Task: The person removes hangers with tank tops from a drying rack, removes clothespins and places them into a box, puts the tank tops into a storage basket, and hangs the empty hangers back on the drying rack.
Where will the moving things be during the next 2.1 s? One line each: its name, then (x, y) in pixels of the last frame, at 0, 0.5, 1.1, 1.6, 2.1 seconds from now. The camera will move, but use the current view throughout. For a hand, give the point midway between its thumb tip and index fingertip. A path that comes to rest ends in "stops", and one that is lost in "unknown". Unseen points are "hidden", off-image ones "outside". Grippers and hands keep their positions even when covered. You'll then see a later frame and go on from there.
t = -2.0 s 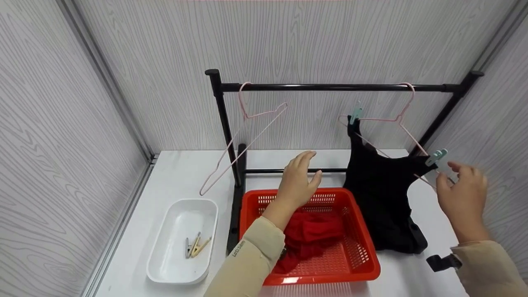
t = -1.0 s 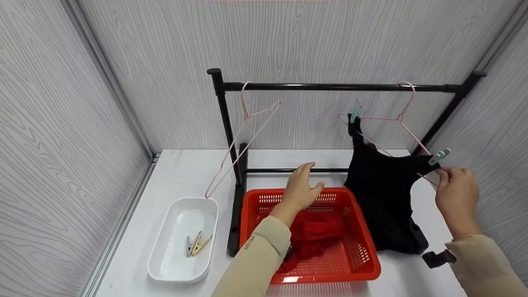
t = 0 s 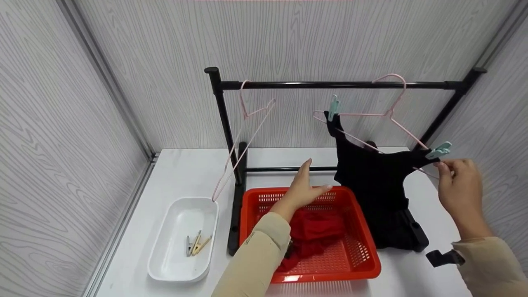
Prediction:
pink wire hanger: (390, 116) (386, 112) (377, 114) (361, 125) (355, 130)
black tank top: (375, 190) (368, 183) (363, 180) (360, 184) (356, 183)
teal clothespin: (333, 109) (325, 104) (311, 106) (296, 119) (290, 127)
teal clothespin: (439, 151) (437, 150) (428, 150) (415, 157) (410, 158)
right hand: (436, 160) (430, 158) (420, 158) (408, 164) (404, 165)

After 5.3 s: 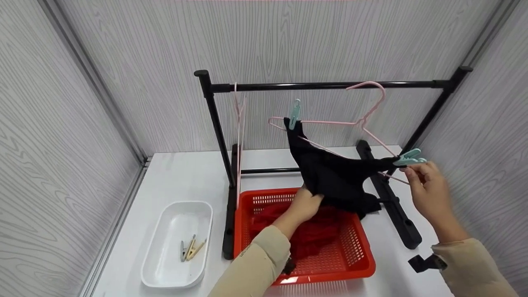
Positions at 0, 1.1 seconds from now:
left hand: (318, 178) (308, 172)

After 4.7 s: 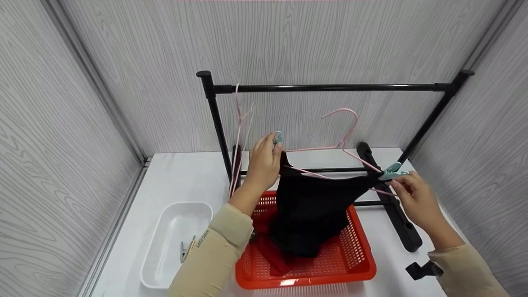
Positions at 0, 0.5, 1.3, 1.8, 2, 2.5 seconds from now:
teal clothespin: (278, 139) (277, 141) (278, 145) (273, 142) (271, 143) (259, 146)
left hand: (274, 134) (276, 135) (278, 140) (272, 136) (270, 137) (259, 141)

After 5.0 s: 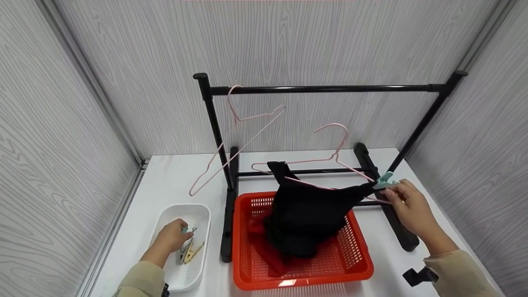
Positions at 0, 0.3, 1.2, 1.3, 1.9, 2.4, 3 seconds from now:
left hand: (186, 225) (183, 231) (179, 229) (181, 226) (182, 199) (183, 174) unknown

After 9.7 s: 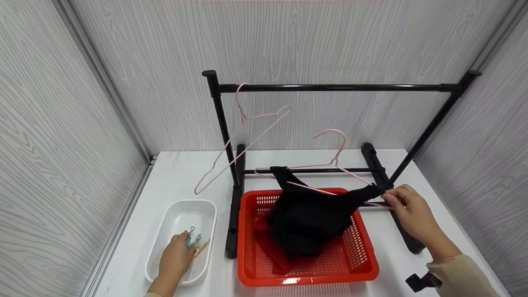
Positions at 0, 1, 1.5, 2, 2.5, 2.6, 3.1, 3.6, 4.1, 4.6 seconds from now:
left hand: (189, 236) (196, 224) (209, 210) (228, 190) (248, 177) (250, 174) (263, 167) (275, 167) (275, 172) (266, 171)

